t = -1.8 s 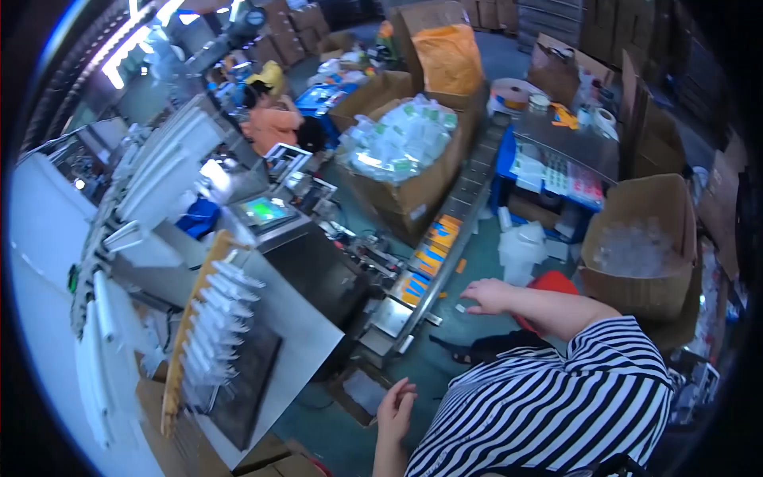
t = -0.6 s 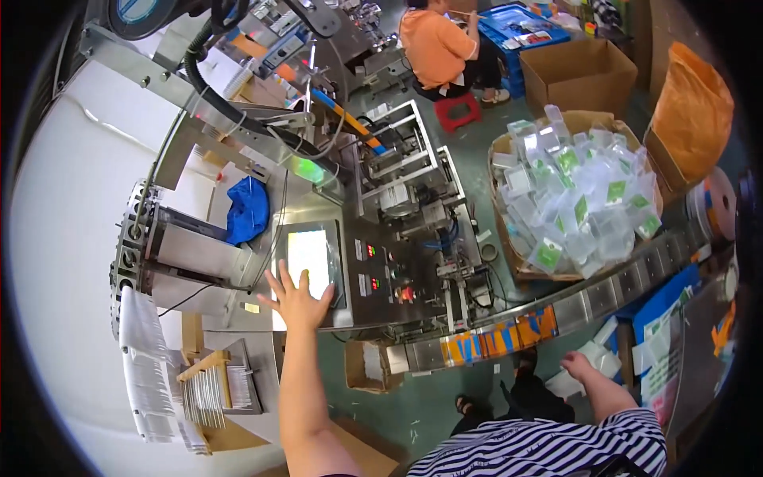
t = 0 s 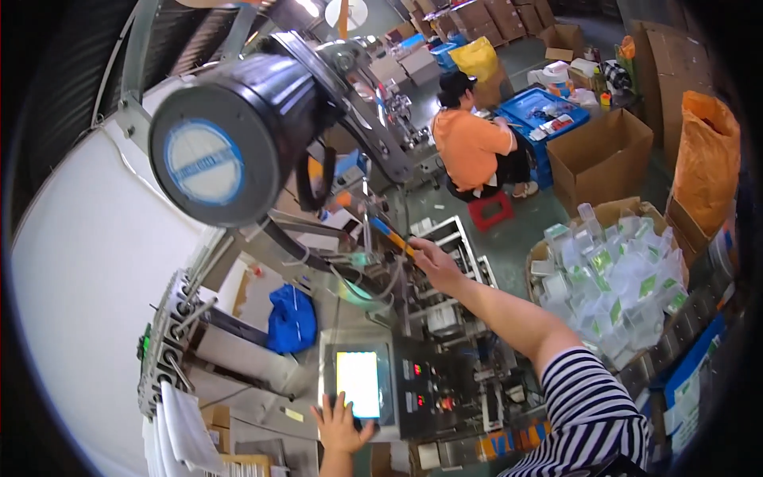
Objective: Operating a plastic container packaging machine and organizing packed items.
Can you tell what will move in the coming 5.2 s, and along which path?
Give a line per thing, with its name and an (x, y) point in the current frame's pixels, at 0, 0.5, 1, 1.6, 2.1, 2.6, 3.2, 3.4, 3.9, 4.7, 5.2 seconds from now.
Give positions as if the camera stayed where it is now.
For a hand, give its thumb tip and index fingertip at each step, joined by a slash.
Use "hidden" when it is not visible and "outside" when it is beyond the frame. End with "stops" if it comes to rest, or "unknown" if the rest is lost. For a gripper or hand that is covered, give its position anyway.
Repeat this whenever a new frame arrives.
right hand: (418, 256)/(415, 245) (389, 255)/(391, 236) (465, 372)/(463, 358) (512, 418)/(511, 406) (495, 438)/(495, 428) (494, 432)/(495, 427) (499, 437)/(499, 427) (500, 441)/(501, 432) (503, 442)/(504, 434) (508, 442)/(508, 434) (509, 445)/(509, 437)

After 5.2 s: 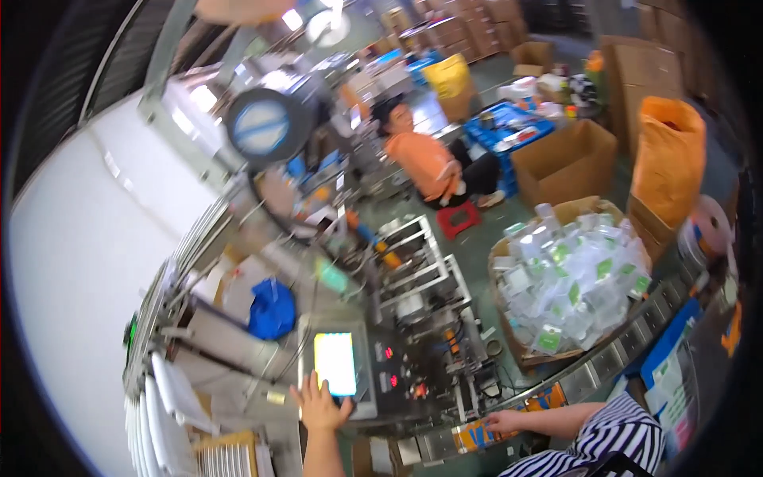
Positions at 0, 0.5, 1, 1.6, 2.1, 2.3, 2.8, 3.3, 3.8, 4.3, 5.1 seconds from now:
long orange and blue wrapper strip: hidden hidden hidden hidden (449, 342) (449, 342) (462, 326) (474, 310) (484, 381) (540, 415) (470, 467)
left hand: (348, 398)/(324, 381) (349, 398)/(330, 382) (348, 398)/(327, 383) (348, 379)/(323, 361) (349, 384)/(328, 357) (352, 387)/(330, 359) (352, 392)/(330, 376) (349, 390)/(329, 365) (350, 386)/(325, 358) (498, 458)/(496, 455) outside
right hand: (487, 429)/(486, 423) (484, 432)/(483, 428) (486, 434)/(484, 428) (507, 441)/(506, 435) (492, 386)/(491, 384) (480, 350)/(478, 350) (458, 354)/(455, 354) (487, 303)/(487, 300) (491, 397)/(491, 398) (501, 454)/(499, 450) outside/(459, 475)

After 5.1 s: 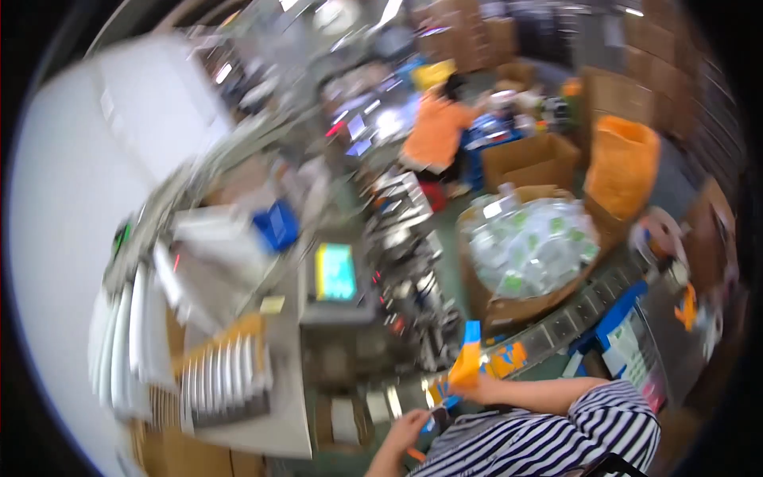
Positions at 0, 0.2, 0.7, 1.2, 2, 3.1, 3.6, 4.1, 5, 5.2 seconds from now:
long orange and blue wrapper strip: (467, 363) (456, 358) (453, 386) (492, 391) (492, 393) (403, 447) (406, 426) (423, 411) (442, 402) (433, 406)
left hand: (427, 414)/(429, 416) (393, 453)/(397, 454) (377, 413)/(379, 411) (464, 377)/(466, 372) (481, 399)/(476, 397) (405, 449)/(410, 454) (404, 432)/(405, 434) (413, 413)/(415, 415) (360, 422)/(360, 421) (416, 398)/(420, 395)
right hand: (454, 391)/(451, 389) (467, 376)/(464, 374) (472, 390)/(479, 385) (490, 390)/(483, 379) (490, 399)/(490, 393) (424, 448)/(415, 438) (418, 432)/(413, 421) (422, 420)/(428, 412) (434, 395)/(436, 403) (427, 405)/(426, 407)

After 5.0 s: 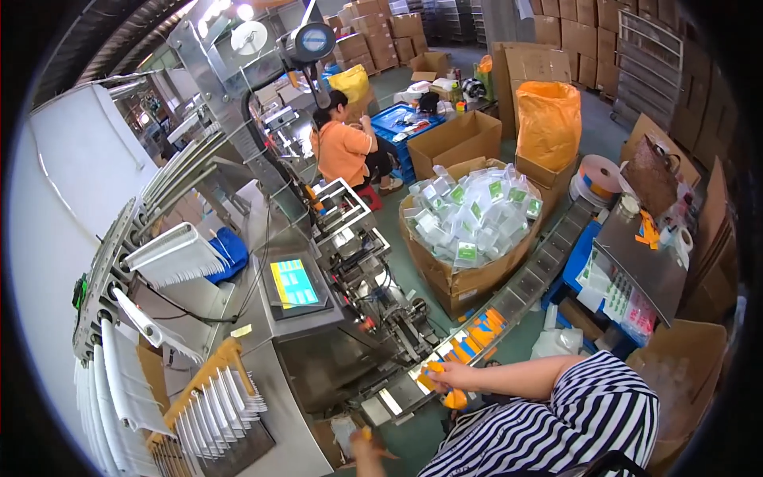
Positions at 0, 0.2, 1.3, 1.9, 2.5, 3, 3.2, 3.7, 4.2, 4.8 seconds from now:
long orange and blue wrapper strip: (439, 379) (431, 386) (429, 406) (425, 407) (453, 348) (533, 253) (540, 203) (567, 153) (553, 93) hidden
left hand: (366, 427)/(365, 427) (411, 385)/(414, 382) (432, 402)/(435, 402) (381, 459)/(374, 449) (445, 343)/(433, 335) (521, 258)/(519, 262) (528, 194)/(529, 196) (529, 219)/(523, 220) (489, 292)/(475, 300) (372, 319)/(358, 306)
right hand: (428, 376)/(433, 383) (424, 387)/(424, 389) (437, 410)/(435, 401) (437, 416)/(428, 402) (448, 359)/(448, 349) (535, 220)/(530, 216) (539, 193)/(531, 190) (562, 143)/(562, 150) (568, 99)/(566, 101) (567, 312)/(567, 309)

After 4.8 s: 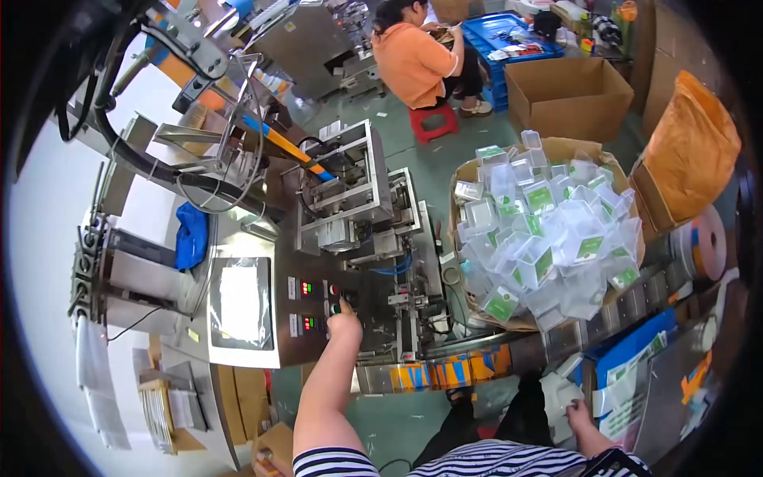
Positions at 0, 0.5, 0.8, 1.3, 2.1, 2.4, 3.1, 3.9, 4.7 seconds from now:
short orange and blue wrapper: hidden hidden hidden hidden hidden hidden hidden (402, 259) (435, 403)
left hand: (357, 322)/(349, 300) (356, 305)/(339, 300) (431, 305)/(421, 287) (417, 259)/(395, 262) (408, 256)/(397, 256) (404, 255)/(396, 256) (398, 263)/(393, 262) (403, 257)/(399, 258) (436, 398)/(434, 399)
right hand: (568, 409)/(572, 401) (540, 413)/(544, 407) (513, 411)/(519, 404) (510, 409)/(513, 407) stops

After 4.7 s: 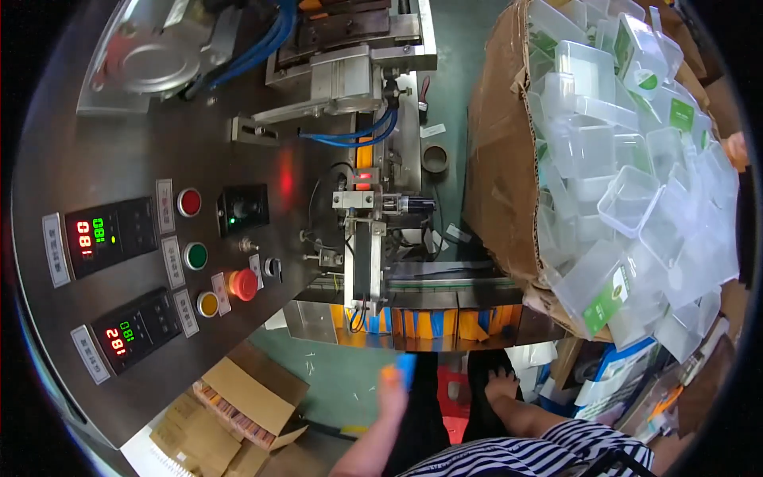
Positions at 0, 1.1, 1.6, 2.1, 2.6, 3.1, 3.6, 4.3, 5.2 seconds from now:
short orange and blue wrapper: (399, 372) (698, 389) hidden hidden hidden hidden hidden hidden hidden
thin white stick: hidden hidden hidden hidden hidden (75, 396) (75, 396) (75, 396) outside
left hand: (402, 367)/(398, 363) (518, 466)/(518, 439) outside outside outside (285, 473)/(287, 466) (192, 453)/(188, 449) (114, 441)/(98, 436) outside
right hand: (491, 381)/(493, 371) (698, 390)/(700, 387) unknown

